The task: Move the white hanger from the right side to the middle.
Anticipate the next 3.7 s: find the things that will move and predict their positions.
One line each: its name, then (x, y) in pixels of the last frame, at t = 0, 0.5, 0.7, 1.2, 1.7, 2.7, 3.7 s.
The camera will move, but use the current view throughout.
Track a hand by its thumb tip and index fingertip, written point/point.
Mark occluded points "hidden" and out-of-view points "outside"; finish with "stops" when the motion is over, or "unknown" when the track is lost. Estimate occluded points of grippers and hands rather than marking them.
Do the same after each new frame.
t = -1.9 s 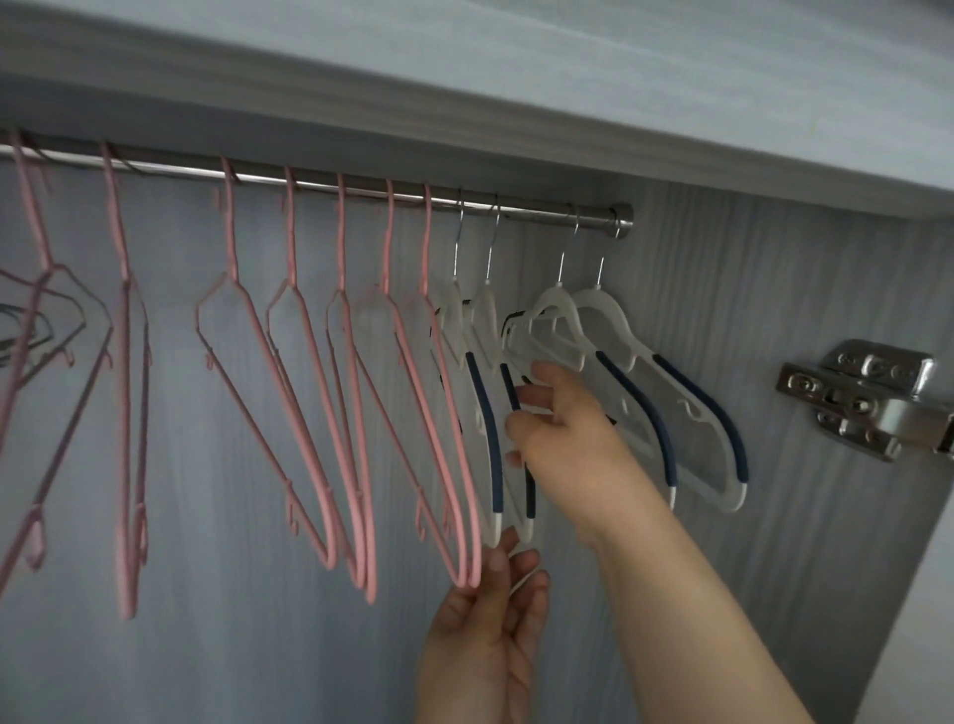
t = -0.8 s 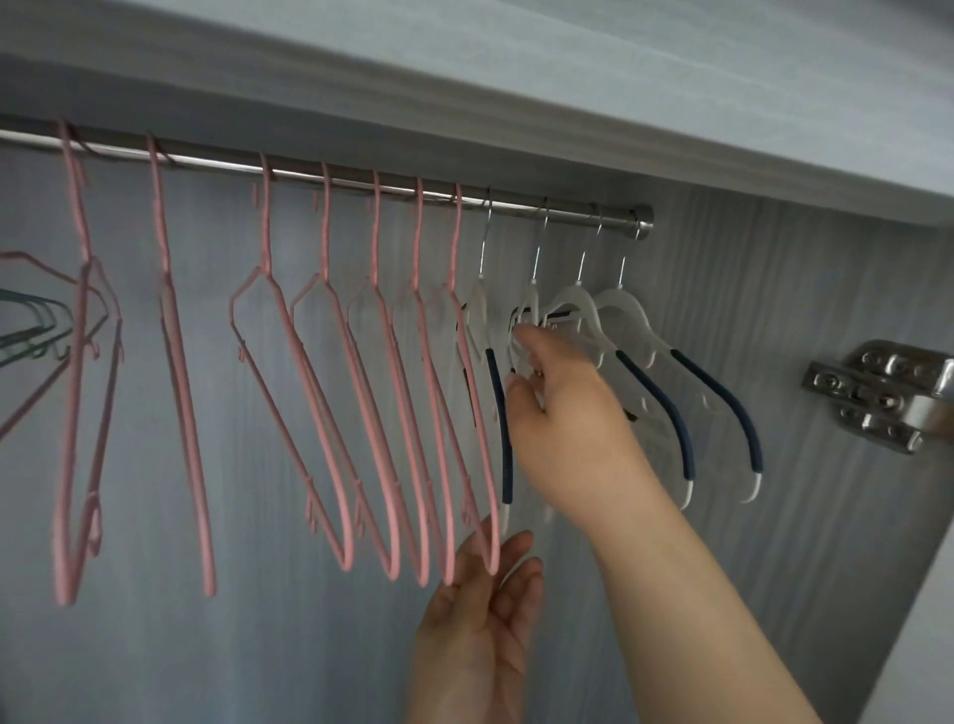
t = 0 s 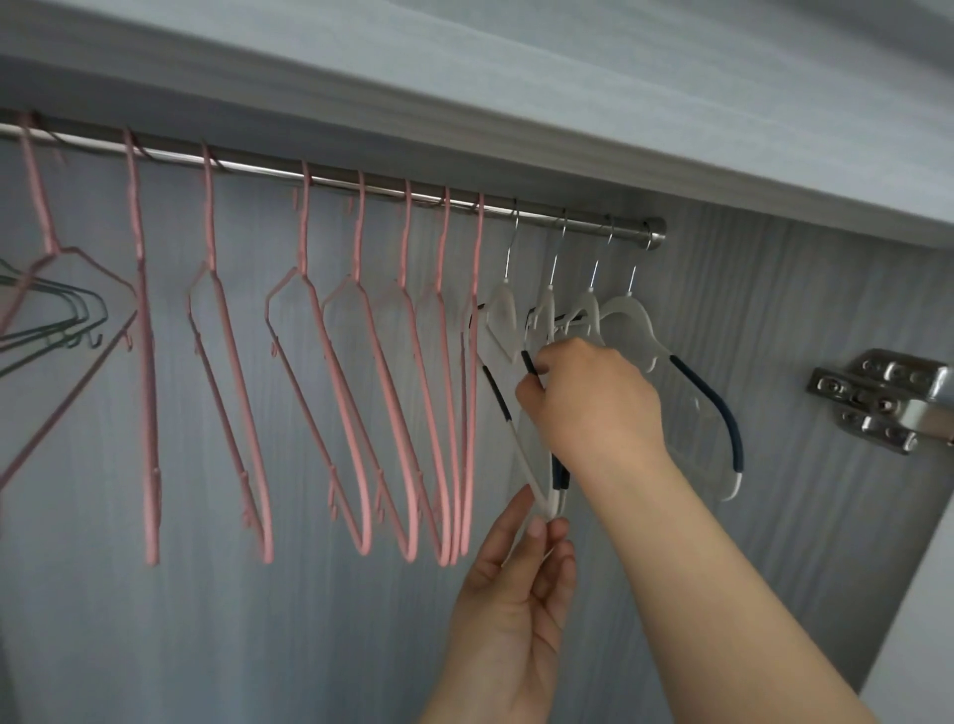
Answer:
white hanger with navy pads: (525, 373) (521, 373) (518, 373) (510, 350) (524, 353) (544, 357) (544, 357)
pink wire hanger: (324, 366) (324, 366) (324, 366) (324, 366) (324, 366) hidden (319, 345)
left hand: (587, 551)/(559, 501) (550, 553)/(536, 510) (516, 562)/(508, 522) outside/(395, 632) unknown
right hand: (538, 362)/(540, 367) (545, 373)/(545, 381) (529, 365)/(541, 360) (461, 398)/(476, 329) unknown

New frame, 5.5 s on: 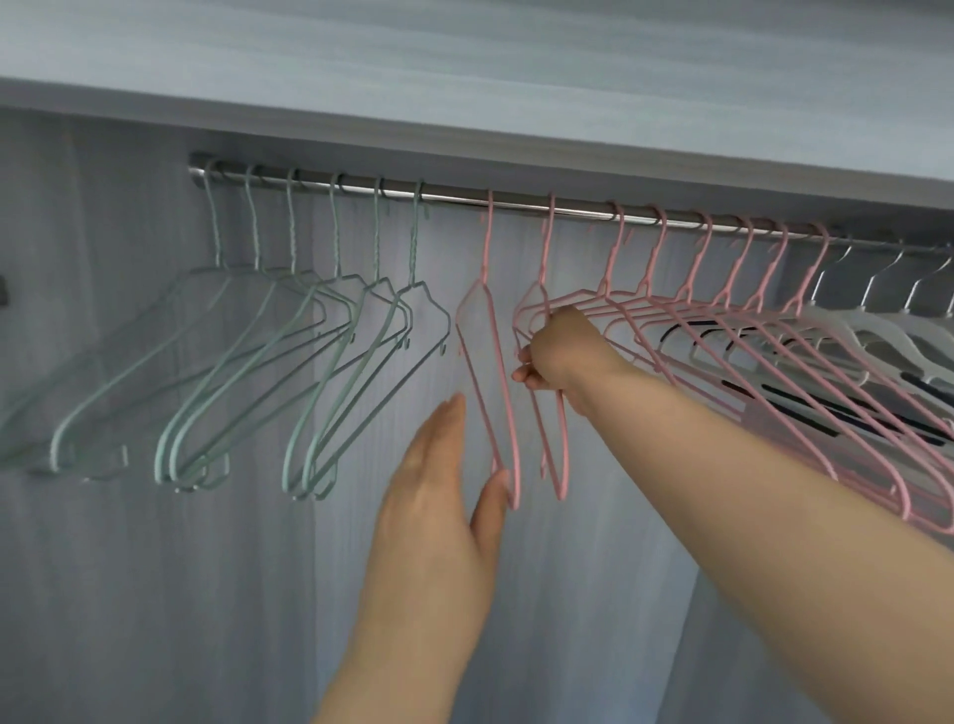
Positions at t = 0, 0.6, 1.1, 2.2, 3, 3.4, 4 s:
green wire hanger: (380, 358) (380, 358) (380, 358) (428, 361) (411, 358) (391, 360) (367, 352)
left hand: (502, 461)/(464, 378) (537, 486)/(497, 410) (494, 465)/(491, 405) (398, 478)/(406, 444) (397, 514)/(412, 484) (366, 491)/(383, 491) (380, 507)/(332, 416)
right hand: (529, 346)/(528, 344) (488, 366)/(496, 365) (499, 352)/(495, 358) (430, 332)/(427, 332) (417, 337)/(413, 345) (402, 333)/(403, 335) (469, 378)/(490, 314)

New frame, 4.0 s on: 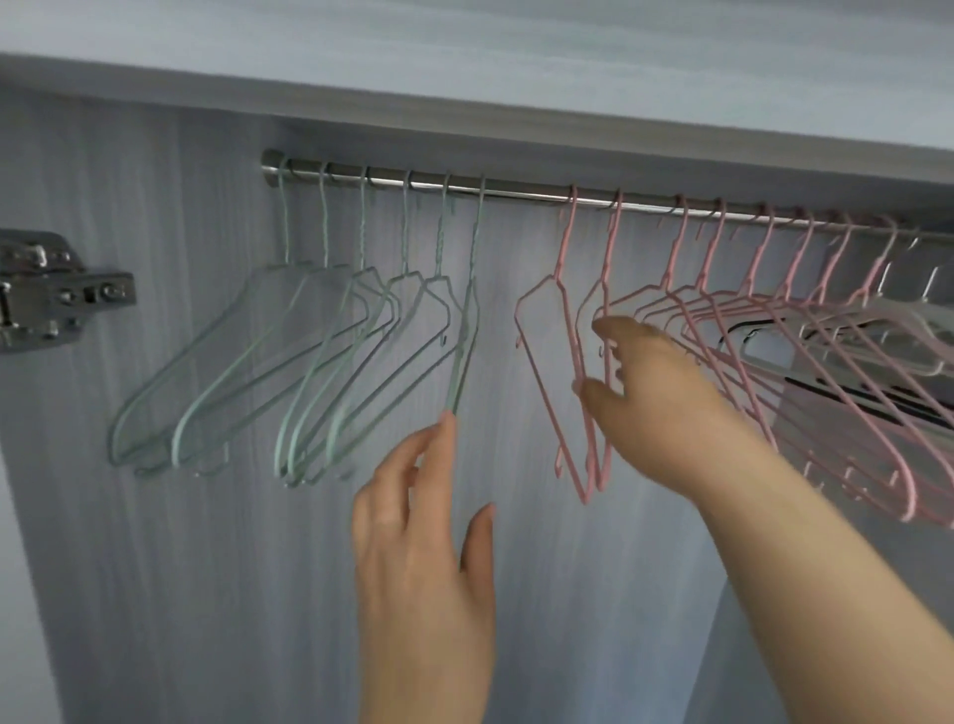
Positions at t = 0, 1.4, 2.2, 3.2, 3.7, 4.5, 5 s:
pink wire hanger: (566, 358) (505, 350) (524, 350) stops
pink wire hanger: (604, 358) (604, 358) (637, 362) (583, 352) (605, 351) (601, 351) (589, 354)
pink wire hanger: (693, 351) (693, 351) (693, 351) (693, 351) (667, 365) (628, 363) (664, 360)
left hand: (499, 499)/(461, 409) (489, 478)/(523, 483) (674, 489)/(674, 439) (608, 500)/(626, 470) (637, 497)/(654, 456) (627, 500)/(647, 458) (615, 505)/(618, 458)
right hand: (574, 371)/(585, 307) (490, 392)/(470, 370) (651, 401)/(639, 377) (589, 397)/(585, 355) (650, 366)/(675, 342) (632, 368)/(611, 342) (742, 342)/(744, 294)

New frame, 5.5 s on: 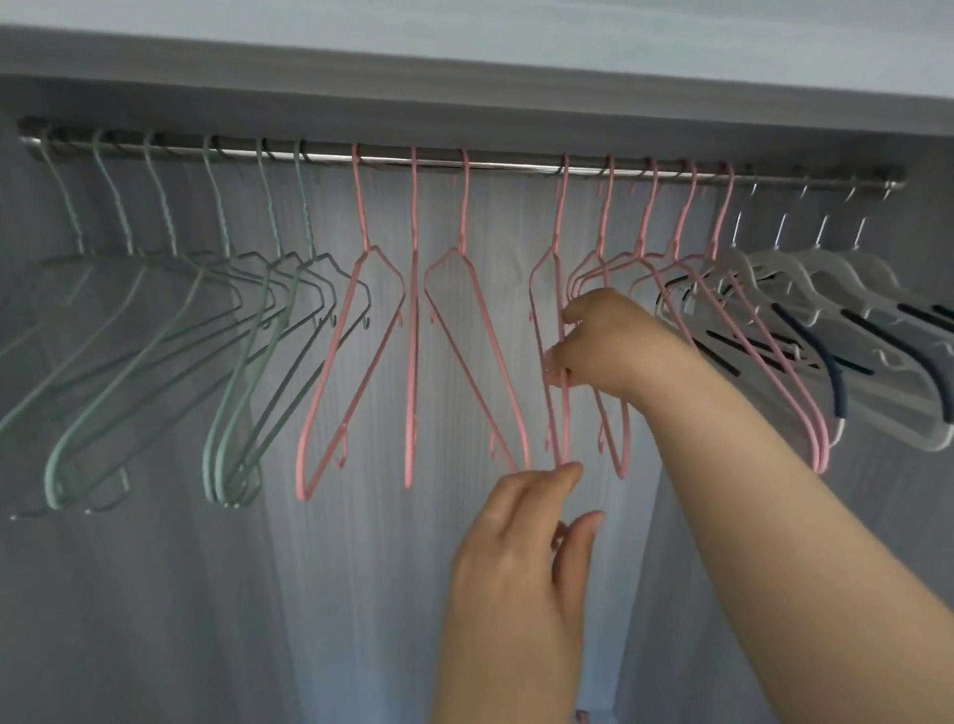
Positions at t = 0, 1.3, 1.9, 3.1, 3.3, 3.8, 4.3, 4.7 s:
pink wire hanger: (558, 343) (541, 331) (541, 331) (541, 336) (545, 331) (522, 333) (509, 329) (539, 333)
pink wire hanger: (611, 336) (628, 341) (591, 340) (597, 334) (598, 337) (586, 338) (581, 336) (606, 337)
left hand: (603, 512)/(595, 467) (661, 491)/(687, 462) (625, 478)/(646, 441) (558, 388)/(550, 405) (542, 384)/(543, 408) (511, 394)/(515, 425) (509, 389)/(506, 386) (543, 387)/(507, 326)
right hand: (551, 368)/(567, 340) (651, 404)/(628, 366) (608, 415)/(595, 361) (606, 398)/(610, 362) (606, 402)/(610, 363) (599, 402)/(591, 357) (587, 407)/(579, 362) (690, 356)/(693, 301)

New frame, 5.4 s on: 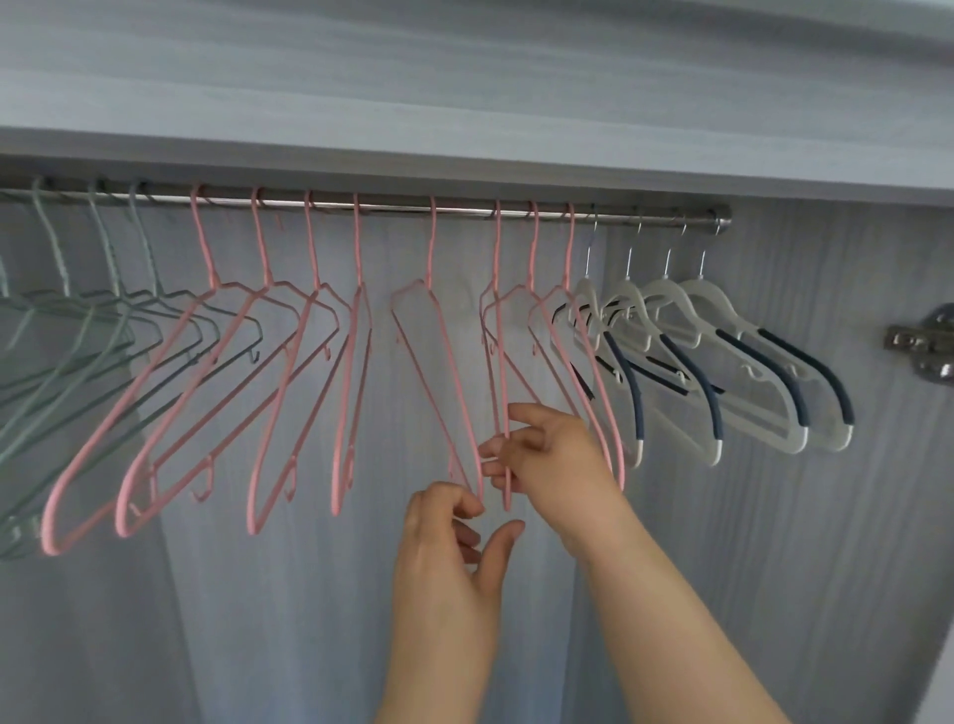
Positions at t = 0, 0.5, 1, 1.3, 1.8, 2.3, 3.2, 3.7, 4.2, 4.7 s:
pink wire hanger: (353, 366) (353, 366) (353, 366) (353, 366) (353, 366) (382, 361) stops
pink wire hanger: (443, 366) (443, 366) (443, 366) (443, 366) (441, 354) (424, 358) (415, 367) (428, 366) stops
pink wire hanger: (499, 373) (482, 371) (482, 370) (483, 360) (483, 360) (483, 360) (482, 363) (465, 358) (490, 368) (490, 368)
pink wire hanger: (555, 358) (555, 358) (555, 358) (555, 358) (555, 358) (555, 358) (555, 358) (555, 358) (548, 355) (522, 357)
left hand: (515, 522)/(488, 519) (505, 528)/(493, 544) (498, 534)/(479, 565) (497, 530)/(454, 547) (475, 471)/(436, 387) (430, 476)/(430, 416) (448, 484)/(433, 431) (431, 494)/(425, 436) (602, 555)/(582, 492) (595, 532)/(572, 466)
right hand: (502, 443)/(503, 402) (481, 443)/(484, 398) (489, 431)/(486, 394) (501, 382)/(511, 330) (436, 326)/(437, 342) (410, 332)/(410, 344) (475, 352)/(478, 345) (461, 335)/(468, 322) (549, 357)/(546, 361) (523, 348)/(505, 348)

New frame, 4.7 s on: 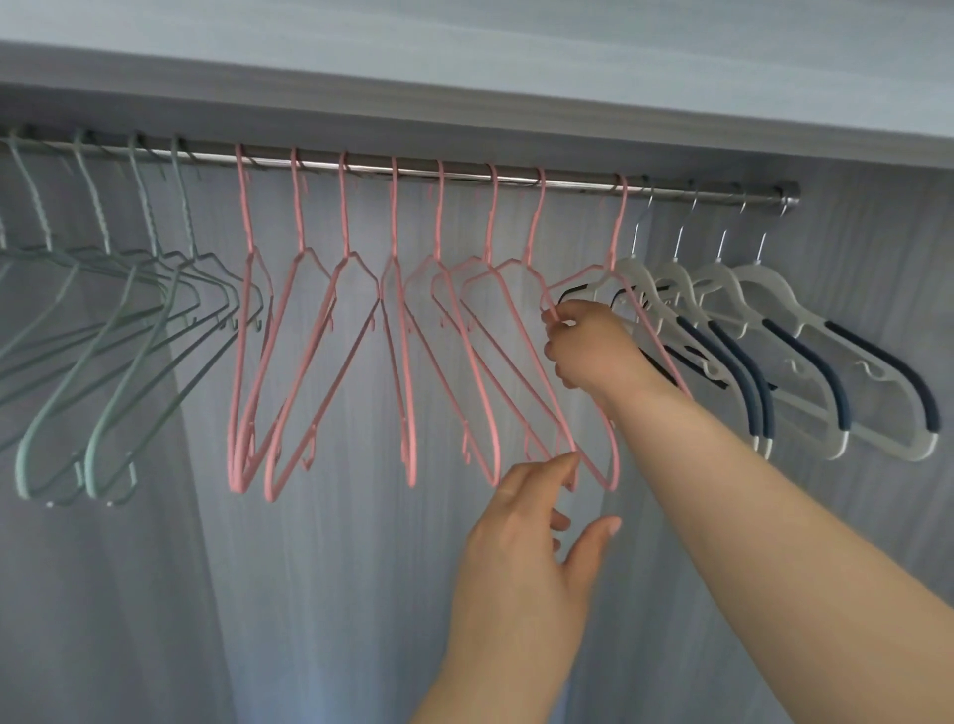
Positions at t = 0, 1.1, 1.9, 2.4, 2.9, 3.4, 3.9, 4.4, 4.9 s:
white hanger with navy pads: (671, 328) (671, 328) (693, 344) (668, 339) (693, 341) stops
white hanger with navy pads: (705, 331) (705, 331) (705, 331) (705, 331) (727, 324) (713, 330) (700, 335) stops
white hanger with navy pads: (757, 328) (757, 328) (757, 328) (757, 328) (757, 328) (757, 328) (783, 322) (768, 329) (753, 329)
pink wire hanger: (558, 336) (593, 352) stops
pink wire hanger: (648, 336) (654, 350) stops
left hand: (630, 527)/(608, 455) (721, 498)/(703, 440) (745, 528)/(713, 461) (717, 549)/(686, 482) (711, 575)/(681, 501) (700, 585)/(678, 518) (706, 590)/(672, 521) (682, 590)/(670, 530) (684, 607)/(658, 541)
right hand: (557, 328)/(538, 328) (644, 363)/(622, 353) (728, 322)/(724, 303) (693, 359)/(669, 325) (758, 309)/(754, 285) (765, 349)/(743, 331) (766, 303)/(765, 290) (772, 350)/(772, 335) (763, 345)/(761, 327)

